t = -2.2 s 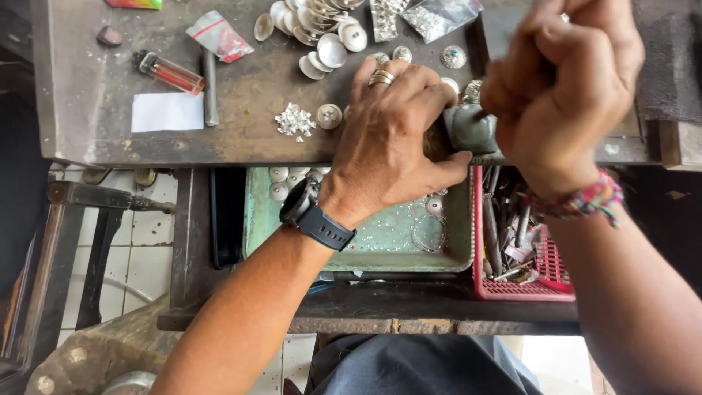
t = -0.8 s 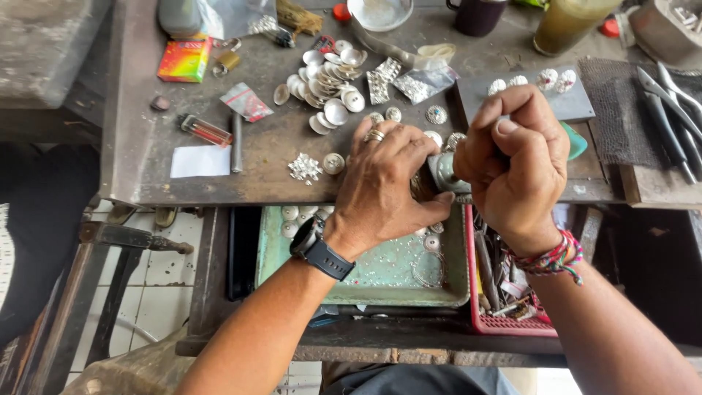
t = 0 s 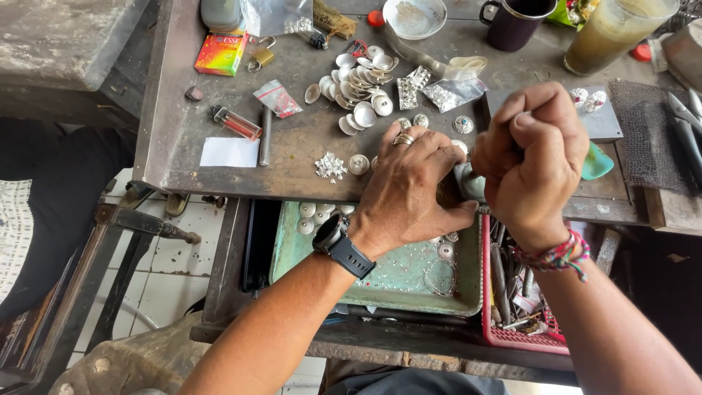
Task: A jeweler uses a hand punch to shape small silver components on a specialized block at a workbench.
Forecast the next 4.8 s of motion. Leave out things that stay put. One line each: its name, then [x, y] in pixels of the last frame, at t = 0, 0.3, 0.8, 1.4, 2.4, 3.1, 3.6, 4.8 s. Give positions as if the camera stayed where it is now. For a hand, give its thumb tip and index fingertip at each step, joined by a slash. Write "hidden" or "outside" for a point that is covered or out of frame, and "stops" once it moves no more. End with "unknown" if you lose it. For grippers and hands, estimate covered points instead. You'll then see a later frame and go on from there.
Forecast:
right hand: [522, 122]/[509, 123] [528, 112]/[518, 116] [528, 144]/[519, 148] [517, 134]/[507, 135] [508, 134]/[495, 138] [516, 140]/[502, 142] [530, 113]/[525, 119] [532, 140]/[517, 142]

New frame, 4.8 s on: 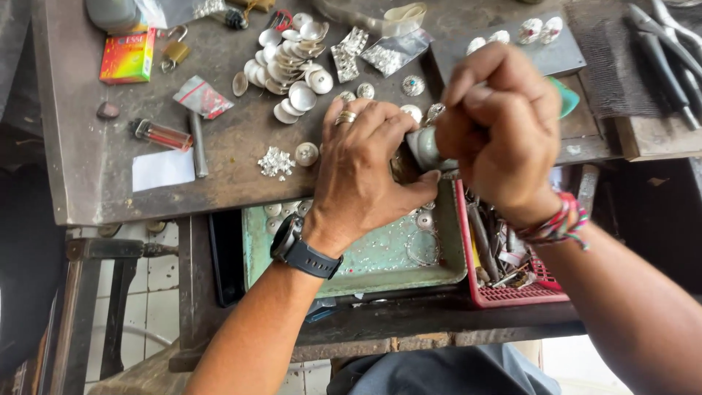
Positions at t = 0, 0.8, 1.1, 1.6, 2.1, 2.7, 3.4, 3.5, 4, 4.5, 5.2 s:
metal doming punch with thick grey head: [435, 145] [437, 141] [436, 140] [431, 143] [431, 138] [433, 144] [437, 137] [431, 148] [442, 143] [427, 145] [420, 147]
right hand: [475, 93]/[459, 100] [469, 63]/[459, 72] [467, 59]/[458, 65] [470, 83]/[457, 94] [462, 58]/[456, 66] [474, 67]/[470, 74] [466, 61]/[451, 68] [451, 80]/[448, 101] [477, 61]/[469, 76] [461, 88]/[448, 101] [464, 89]/[451, 96]

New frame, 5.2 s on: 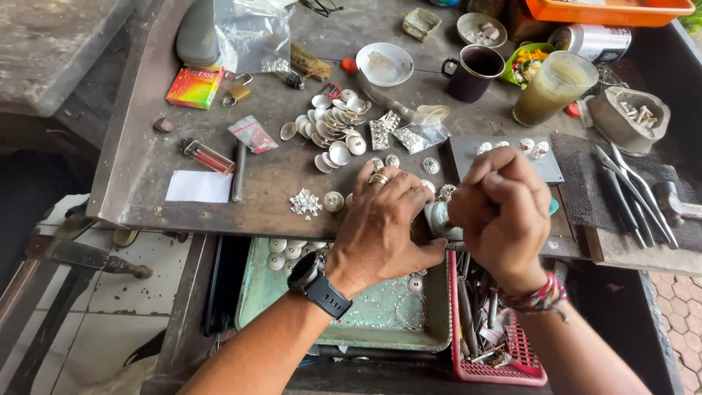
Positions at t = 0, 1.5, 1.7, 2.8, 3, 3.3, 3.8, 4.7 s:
left hand: [448, 245]/[430, 195] [444, 248]/[430, 211] [445, 244]/[426, 210] [443, 247]/[429, 208] [444, 244]/[429, 215] [447, 243]/[425, 214] [444, 246]/[431, 200] [443, 245]/[432, 213]
right hand: [488, 180]/[478, 184] [472, 170]/[465, 176] [488, 170]/[479, 174] [486, 167]/[479, 170] [486, 165]/[479, 167] [490, 161]/[480, 163] [490, 179]/[481, 184] [472, 165]/[464, 171]

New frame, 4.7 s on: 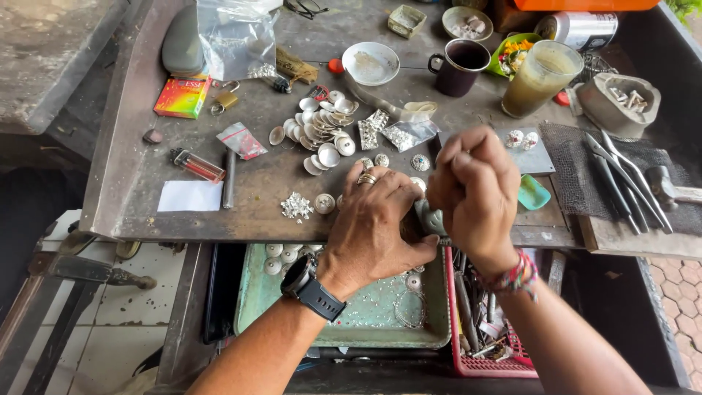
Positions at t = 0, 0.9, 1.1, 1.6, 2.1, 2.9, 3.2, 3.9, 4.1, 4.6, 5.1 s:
metal doming punch with thick grey head: [432, 215] [435, 211] [437, 215] [435, 213] [446, 210] [435, 214] [434, 215] [437, 213] [435, 213] [440, 213] [447, 213]
left hand: [435, 240]/[422, 209] [441, 247]/[419, 194] [442, 247]/[423, 195] [439, 245]/[426, 206] stops
right hand: [457, 158]/[450, 165] [471, 154]/[466, 153] [476, 165]/[464, 174] [463, 167]/[450, 172] [474, 158]/[459, 152] [463, 183]/[445, 179] [458, 176]/[441, 172] [475, 168]/[464, 156] [468, 164]/[456, 155] [470, 160]/[457, 149] [476, 172]/[460, 164]

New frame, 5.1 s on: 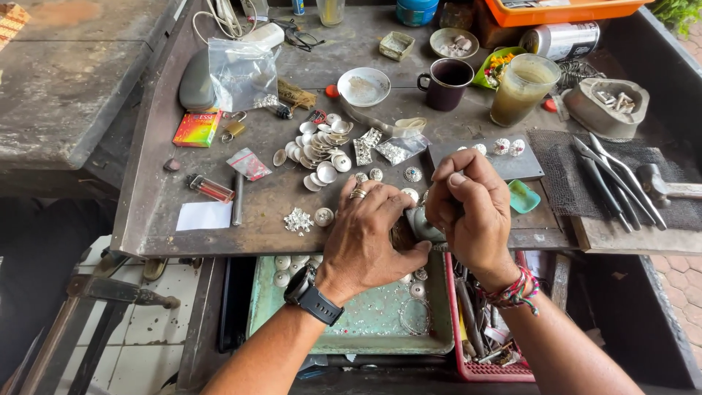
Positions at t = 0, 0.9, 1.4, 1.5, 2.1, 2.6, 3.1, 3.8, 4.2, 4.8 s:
metal doming punch with thick grey head: [430, 219] [446, 213] [447, 212] [447, 213] [445, 212] [443, 214] [427, 221] [420, 222] [422, 222] [427, 220]
right hand: [452, 180]/[439, 173] [468, 167]/[453, 173] [466, 168]/[449, 174] [465, 168]/[448, 173] [461, 170]/[447, 176] [457, 171]/[442, 172] [452, 182]/[435, 179] [450, 185]/[437, 188] [450, 178]/[440, 178] [452, 183]/[439, 175]

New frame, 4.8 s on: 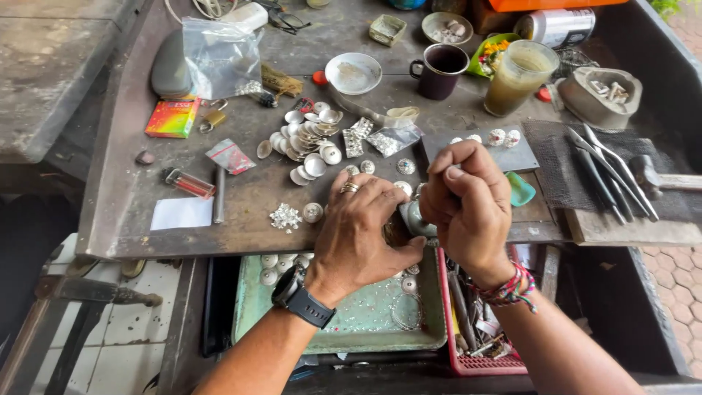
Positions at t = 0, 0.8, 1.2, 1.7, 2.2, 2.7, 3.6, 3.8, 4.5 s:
right hand: [449, 177]/[435, 168] [446, 181]/[429, 175] [448, 170]/[434, 164] [433, 172]/[418, 169] [445, 167]/[431, 164] [435, 178]/[419, 175] [437, 161]/[420, 160] [441, 174]/[423, 175] [435, 161]/[420, 160]

